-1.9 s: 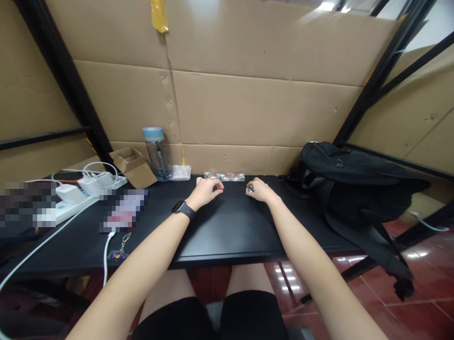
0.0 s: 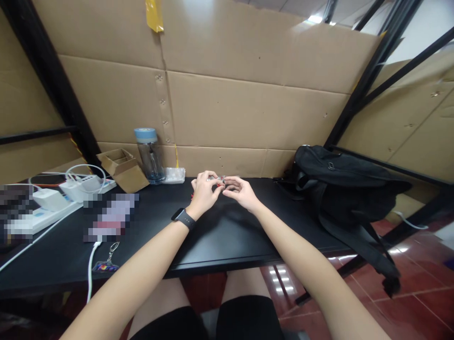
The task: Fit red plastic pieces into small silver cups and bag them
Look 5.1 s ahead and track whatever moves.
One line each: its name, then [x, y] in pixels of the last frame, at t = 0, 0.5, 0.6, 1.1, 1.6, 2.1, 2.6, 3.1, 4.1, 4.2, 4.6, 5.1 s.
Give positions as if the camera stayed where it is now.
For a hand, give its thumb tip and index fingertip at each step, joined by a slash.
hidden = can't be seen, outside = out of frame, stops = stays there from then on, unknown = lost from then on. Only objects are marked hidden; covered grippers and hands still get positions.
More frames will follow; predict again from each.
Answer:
small silver cup: [224, 182] [224, 182] [224, 182] [225, 187] [227, 189] [228, 198] [230, 206] [233, 208] stops
small silver cup: hidden hidden hidden hidden hidden hidden hidden [247, 190] [236, 182] [233, 182] [224, 184] [225, 185]
red plastic piece: [221, 186] [221, 186] [222, 186] [224, 190] [226, 192] [229, 198] [232, 202] [233, 206] stops
red plastic piece: hidden hidden hidden hidden hidden hidden hidden [209, 196] [218, 187] [218, 185] [220, 186] [224, 187]
left hand: [222, 186]/[223, 186] [222, 186]/[223, 187] [222, 186]/[223, 186] [223, 188]/[223, 189] [223, 185]/[223, 186] [229, 202]/[228, 198] [213, 187]/[217, 187] [208, 196]/[208, 197] [220, 189]/[220, 187] stops
right hand: [225, 194]/[225, 180] [225, 193]/[225, 180] [224, 194]/[225, 180] [226, 192]/[225, 191] [230, 193]/[229, 195] [230, 198]/[231, 199] [233, 202]/[234, 202] [246, 196]/[243, 187] [235, 191]/[236, 179] [231, 192]/[232, 179] [224, 197]/[226, 181] [225, 194]/[227, 189]

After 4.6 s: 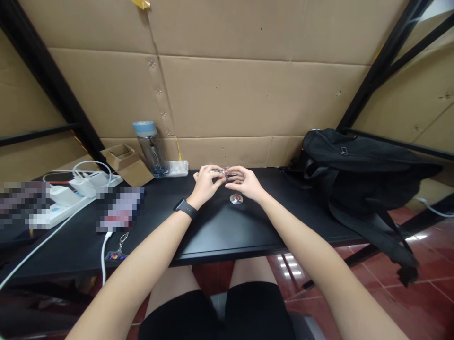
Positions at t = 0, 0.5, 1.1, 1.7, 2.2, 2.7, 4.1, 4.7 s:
small silver cup: [226, 175] [227, 176] [228, 179] [231, 180] [229, 181] [238, 187] stops
red plastic piece: [223, 178] [226, 178] [228, 181] [228, 179] [232, 183] [240, 184] [240, 185] [237, 187]
left hand: [224, 179]/[225, 180] [224, 179]/[224, 181] [227, 182]/[227, 184] [228, 189]/[232, 173] [230, 190]/[228, 177] [217, 184]/[218, 181] [173, 163]/[175, 162] [229, 190]/[237, 185]
right hand: [227, 188]/[228, 172] [227, 185]/[230, 180] [230, 183]/[230, 185] [232, 182]/[234, 184] [235, 182]/[236, 184] [240, 183]/[241, 184] [241, 181]/[240, 182] [239, 188]/[234, 185]

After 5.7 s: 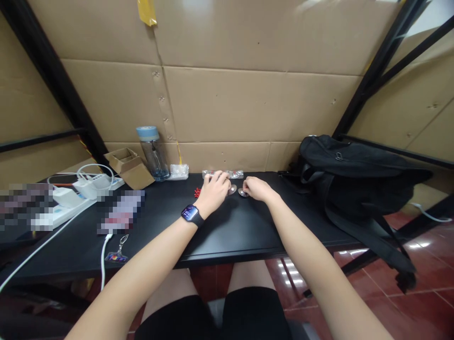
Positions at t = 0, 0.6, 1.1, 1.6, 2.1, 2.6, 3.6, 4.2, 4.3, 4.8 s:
small silver cup: [243, 193] [240, 172] [229, 177] [227, 178] [225, 185] hidden hidden hidden hidden hidden
small silver cup: [232, 189] [221, 179] hidden hidden hidden hidden hidden hidden hidden hidden
red plastic piece: hidden [242, 172] [231, 177] hidden hidden hidden hidden hidden hidden hidden
left hand: [228, 188]/[230, 187] [219, 178]/[219, 179] [220, 179]/[221, 181] [222, 180]/[222, 181] [223, 184]/[222, 185] [214, 194]/[225, 190] [223, 199]/[231, 196] [221, 204]/[235, 202] [221, 203]/[235, 202] [215, 203]/[233, 203]
right hand: [245, 190]/[246, 193] [244, 168]/[244, 171] [230, 177]/[231, 179] [228, 179]/[230, 181] [226, 187]/[225, 178] [233, 195]/[230, 182] [238, 198]/[241, 192] [237, 198]/[236, 196] [236, 198]/[234, 194] [227, 192]/[231, 182]

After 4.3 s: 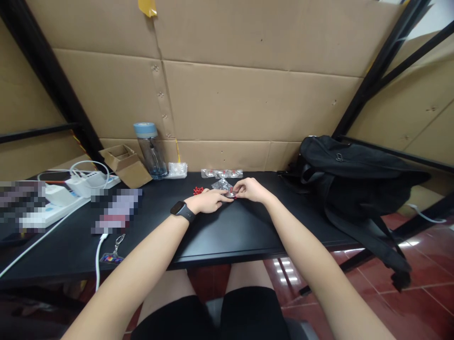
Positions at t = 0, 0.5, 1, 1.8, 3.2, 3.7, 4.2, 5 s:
small clear plastic bag: [223, 187] [227, 189] [229, 193] [230, 187] [229, 187] [245, 171] [249, 173] [249, 173]
left hand: [221, 203]/[234, 201] [215, 203]/[232, 202] [210, 200]/[228, 206] [223, 189]/[222, 192] [224, 189]/[224, 188] [203, 172]/[204, 168] [174, 178]/[179, 169] [179, 180]/[180, 178]
right hand: [236, 197]/[234, 194] [226, 192]/[231, 181] [231, 190]/[233, 188] [235, 188]/[235, 189] [231, 190]/[231, 188] [248, 175]/[249, 172] [251, 174]/[254, 171] [247, 186]/[246, 179]

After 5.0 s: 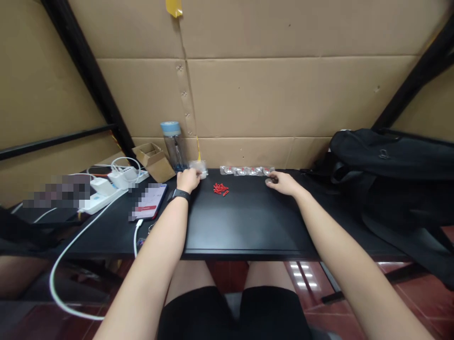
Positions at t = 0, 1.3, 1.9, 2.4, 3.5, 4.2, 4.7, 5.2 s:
small silver cup: [273, 178] [271, 179] [268, 170] [250, 173] [246, 175] [247, 192] [246, 205] [245, 205]
red plastic piece: hidden hidden [238, 178] [243, 174] [244, 177] [246, 193] [247, 202] [245, 202]
small clear plastic bag: [199, 168] [251, 186] stops
left hand: [199, 176]/[199, 175] [228, 194]/[226, 192] [237, 180]/[237, 182] [243, 175]/[243, 174] [244, 178]/[244, 178] [245, 202]/[243, 196] [221, 188]/[222, 185] [226, 188]/[224, 188]
right hand: [266, 185]/[265, 177] [269, 187]/[266, 178] [266, 177]/[265, 167] [249, 184]/[250, 169] [247, 179]/[247, 181] [249, 195]/[251, 195] [250, 199]/[251, 199] [269, 186]/[267, 177]

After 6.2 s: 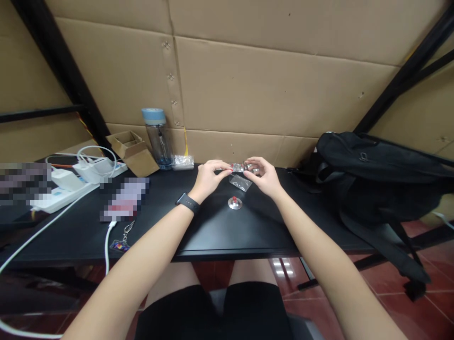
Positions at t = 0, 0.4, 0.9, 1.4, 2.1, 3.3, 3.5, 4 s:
small silver cup: [235, 203] [235, 203] [235, 203] [235, 203] [235, 203] [255, 200] [262, 158] [252, 169]
small silver cup: [246, 168] [238, 170] [236, 173] [236, 172] [238, 184] [237, 186] [231, 170] [224, 168]
red plastic piece: [235, 200] [235, 200] [235, 200] [235, 200] [235, 200] [260, 166] [265, 160] [255, 170]
red plastic piece: [232, 170] [235, 172] [233, 174] [234, 173] [239, 183] [236, 184] [228, 169] hidden
left hand: [232, 171]/[232, 171] [234, 173]/[234, 172] [233, 173]/[233, 174] [234, 174]/[234, 175] [240, 189]/[240, 183] [237, 183]/[237, 186] [228, 172]/[228, 175] [222, 168]/[223, 169]
right hand: [245, 172]/[247, 161] [240, 176]/[243, 164] [237, 181]/[239, 169] [239, 174]/[237, 177] [243, 181]/[243, 183] [255, 193]/[257, 194] [265, 160]/[263, 162] [252, 169]/[253, 170]

